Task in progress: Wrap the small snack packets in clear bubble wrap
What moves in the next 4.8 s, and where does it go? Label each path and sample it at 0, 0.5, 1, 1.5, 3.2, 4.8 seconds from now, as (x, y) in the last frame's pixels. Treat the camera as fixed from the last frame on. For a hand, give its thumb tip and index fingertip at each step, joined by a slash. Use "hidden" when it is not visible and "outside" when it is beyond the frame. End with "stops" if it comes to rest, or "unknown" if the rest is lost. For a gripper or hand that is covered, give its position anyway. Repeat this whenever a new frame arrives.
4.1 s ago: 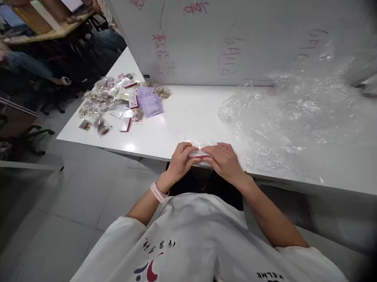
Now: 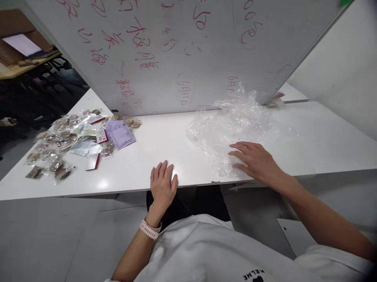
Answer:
clear plastic wrap sheet: hidden hidden (224, 148) (189, 169) (174, 165) (176, 165)
left hand: (174, 174)/(173, 166) (173, 178)/(173, 171) (173, 179)/(174, 173) (137, 169)/(144, 162) (114, 166)/(133, 168) (119, 131)/(112, 131)
right hand: (232, 159)/(229, 154) (248, 150)/(254, 159) (238, 150)/(247, 149) (169, 213)/(156, 203) unknown

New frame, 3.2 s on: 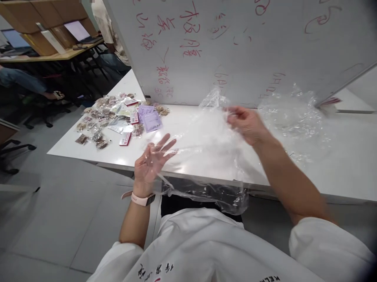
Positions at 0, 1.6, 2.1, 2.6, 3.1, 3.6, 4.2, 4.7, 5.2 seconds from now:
stack of purple packets: (150, 118) (149, 120) (173, 128) (211, 141) (208, 154) (207, 155) (214, 154) (214, 159) (217, 168)
clear plastic wrap sheet: (203, 153) (198, 155) (200, 154) (201, 155) (203, 157) (204, 159) (213, 144) (214, 145) (209, 154)
left hand: (151, 142)/(165, 148) (150, 114)/(144, 113) unknown

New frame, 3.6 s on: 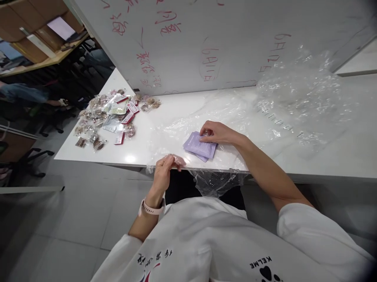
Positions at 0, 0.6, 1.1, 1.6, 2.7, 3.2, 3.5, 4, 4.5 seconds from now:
stack of purple packets: (200, 146) (207, 144) (208, 149) (212, 158) (203, 138) (202, 146) (204, 146) (194, 152) (193, 155)
clear plastic wrap sheet: (196, 150) (205, 134) (206, 135) (202, 144) (195, 130) (199, 137) (197, 139) (183, 145) (184, 139)
left hand: (175, 154)/(182, 165) (210, 159)/(217, 139) (216, 164)/(217, 139) (198, 168)/(210, 151) (197, 143)/(197, 128) (204, 154)/(202, 139) (205, 154)/(203, 140) (198, 166)/(199, 150) (143, 160)/(141, 163)
right hand: (200, 140)/(201, 137) (211, 131)/(204, 133) (221, 169)/(219, 160) (297, 156)/(307, 149) (211, 134)/(221, 142) (273, 143)/(270, 149) (222, 160)/(224, 150) (197, 163)/(189, 153) (194, 166)/(190, 155)

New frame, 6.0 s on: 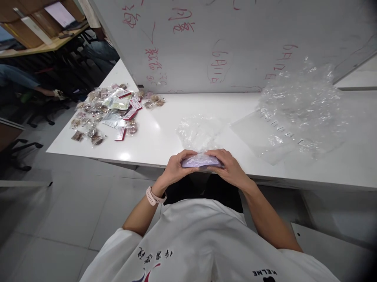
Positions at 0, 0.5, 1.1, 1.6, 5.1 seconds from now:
stack of purple packets: (201, 161) (200, 143) (201, 162) (200, 143) hidden
clear plastic wrap sheet: (200, 141) (200, 135) (200, 149) (200, 141) hidden
left hand: (201, 167)/(198, 154) (195, 135)/(188, 132) (199, 166)/(195, 155) (196, 135)/(190, 128) (196, 151)/(196, 144)
right hand: (206, 165)/(205, 154) (207, 142)/(209, 132) (210, 163)/(206, 158) (205, 136)/(211, 131) unknown

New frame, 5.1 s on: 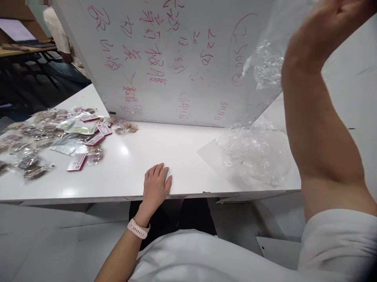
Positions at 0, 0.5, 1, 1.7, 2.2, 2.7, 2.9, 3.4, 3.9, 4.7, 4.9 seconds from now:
clear plastic wrap sheet: hidden (172, 176) (182, 184) (151, 185) (187, 162) (180, 161) (180, 160) (179, 160) (180, 158) (183, 159) (180, 166)
small clear packet of brown snack: (129, 128) (129, 128) (129, 128) (129, 128) (129, 128) (129, 128) (129, 128) (136, 130) (144, 123) (183, 166) (183, 166)
left hand: (170, 176)/(170, 170) (129, 165)/(151, 163) unknown

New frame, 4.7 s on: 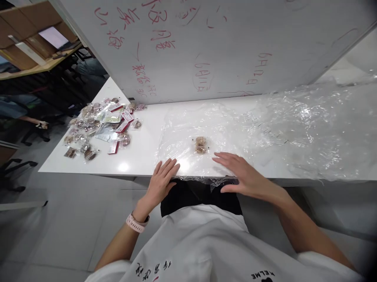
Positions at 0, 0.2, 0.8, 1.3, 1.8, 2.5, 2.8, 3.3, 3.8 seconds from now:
clear plastic wrap sheet: (201, 141) (198, 149) (196, 138) (195, 137) (199, 142) (195, 147) (199, 143) (189, 138) (186, 142)
small clear packet of brown snack: (201, 145) (201, 145) (201, 145) (197, 152) (201, 155) (202, 156) (201, 153) (188, 143) (187, 149)
left hand: (177, 180)/(182, 164) (165, 179)/(173, 172) (153, 142)/(153, 145) (191, 159)/(193, 143) (194, 154)/(191, 157) (199, 163)/(206, 157) (198, 157)/(202, 153) (185, 137)/(185, 138) (178, 147)/(180, 141)
right hand: (219, 182)/(211, 160) (229, 181)/(219, 171) (236, 135)/(237, 138) (210, 156)/(205, 138) (210, 153)/(209, 157) (213, 131)/(217, 119) (258, 111)/(256, 104) (195, 152)/(187, 140) (196, 156)/(188, 143)

